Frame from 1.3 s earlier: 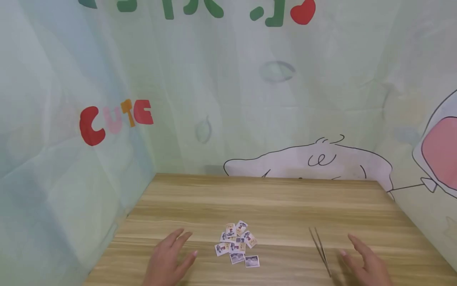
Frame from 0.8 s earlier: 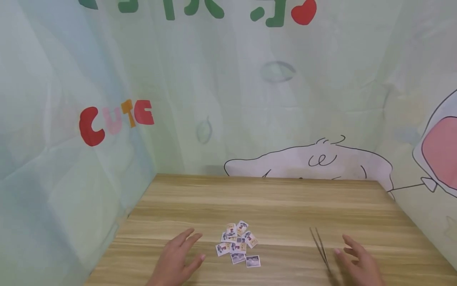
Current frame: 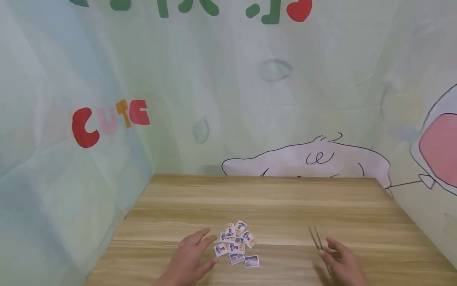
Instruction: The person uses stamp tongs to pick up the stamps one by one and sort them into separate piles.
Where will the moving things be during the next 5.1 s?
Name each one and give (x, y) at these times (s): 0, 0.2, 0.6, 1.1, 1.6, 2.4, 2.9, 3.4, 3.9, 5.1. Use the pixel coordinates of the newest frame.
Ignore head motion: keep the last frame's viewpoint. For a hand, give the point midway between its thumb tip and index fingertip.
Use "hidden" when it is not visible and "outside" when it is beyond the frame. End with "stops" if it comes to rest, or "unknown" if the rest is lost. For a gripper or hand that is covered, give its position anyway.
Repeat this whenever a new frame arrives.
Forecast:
metal stamp tongs: (321, 250) (321, 250) (321, 250) (321, 250) (321, 250) (321, 250) (320, 248) (321, 249) (320, 247) (306, 244)
left hand: (209, 246) (212, 246) (215, 246) (221, 245) (224, 248) (225, 253) stops
right hand: (313, 243) (311, 242) (310, 242) (309, 244) (308, 244) (308, 245) (308, 248) (309, 248) (310, 246) (294, 242)

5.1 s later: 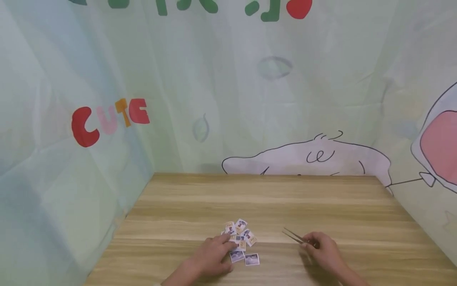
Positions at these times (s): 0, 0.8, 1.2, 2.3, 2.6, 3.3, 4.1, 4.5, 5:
metal stamp tongs: (306, 242) (297, 242) (288, 244) (269, 248) (267, 247) (266, 245) (271, 243) (274, 241) (281, 239)
orange and white illustrated stamp: (240, 246) (240, 246) (240, 246) (240, 246) (240, 246) (241, 246) (245, 239) (248, 236) (254, 232)
right hand: (293, 240) (284, 241) (277, 243) (260, 247) (258, 248) (257, 246) (264, 243) (267, 242) (273, 239)

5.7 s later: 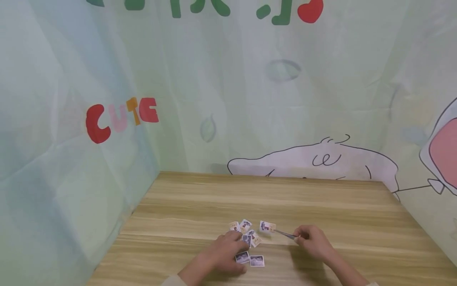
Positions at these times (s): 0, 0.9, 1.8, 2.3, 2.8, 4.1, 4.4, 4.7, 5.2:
metal stamp tongs: (294, 237) (314, 236) (340, 236) (350, 238) (354, 237) (356, 239) (349, 234) (349, 233) (355, 238)
orange and white illustrated stamp: (268, 227) (287, 224) (314, 220) (325, 220) (329, 220) (332, 221) (327, 217) stops
right hand: (285, 237) (304, 235) (330, 236) (340, 237) (344, 237) (347, 237) (341, 234) (340, 233) (345, 239)

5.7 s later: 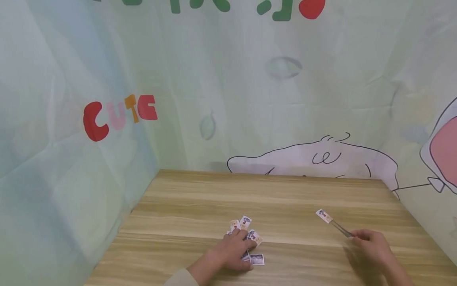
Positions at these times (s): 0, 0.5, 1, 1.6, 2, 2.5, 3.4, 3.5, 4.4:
metal stamp tongs: (351, 235) (336, 235) (324, 240) (314, 244) (306, 247) (298, 250) (284, 249) (282, 248) (279, 244)
right hand: (340, 234) (326, 236) (314, 240) (303, 245) (296, 247) (287, 250) (274, 249) (273, 249) (269, 245)

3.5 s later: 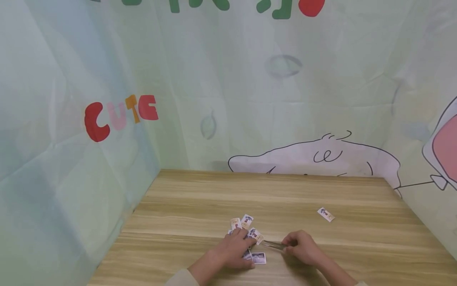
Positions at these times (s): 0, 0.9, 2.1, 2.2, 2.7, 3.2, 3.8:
metal stamp tongs: (283, 247) (281, 243) (290, 243) (293, 243) (304, 242) (312, 237) (324, 235)
orange and white illustrated stamp: (256, 236) (256, 236) (265, 231) (268, 231) (280, 227) (288, 221) (301, 217)
left hand: (247, 250) (247, 251) (239, 251) (238, 254) (240, 265) (246, 269) (245, 267)
right hand: (274, 247) (270, 244) (281, 244) (283, 243) (294, 242) (303, 237) (313, 235)

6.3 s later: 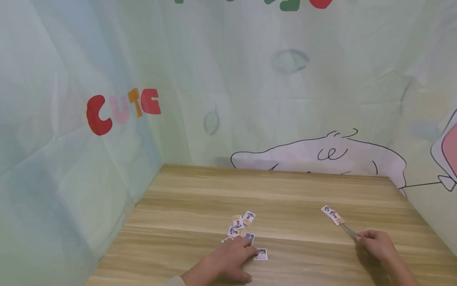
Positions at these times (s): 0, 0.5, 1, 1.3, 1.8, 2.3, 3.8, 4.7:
metal stamp tongs: (358, 237) (357, 238) (356, 239) (349, 239) (337, 241) (328, 245) (301, 256) (292, 259)

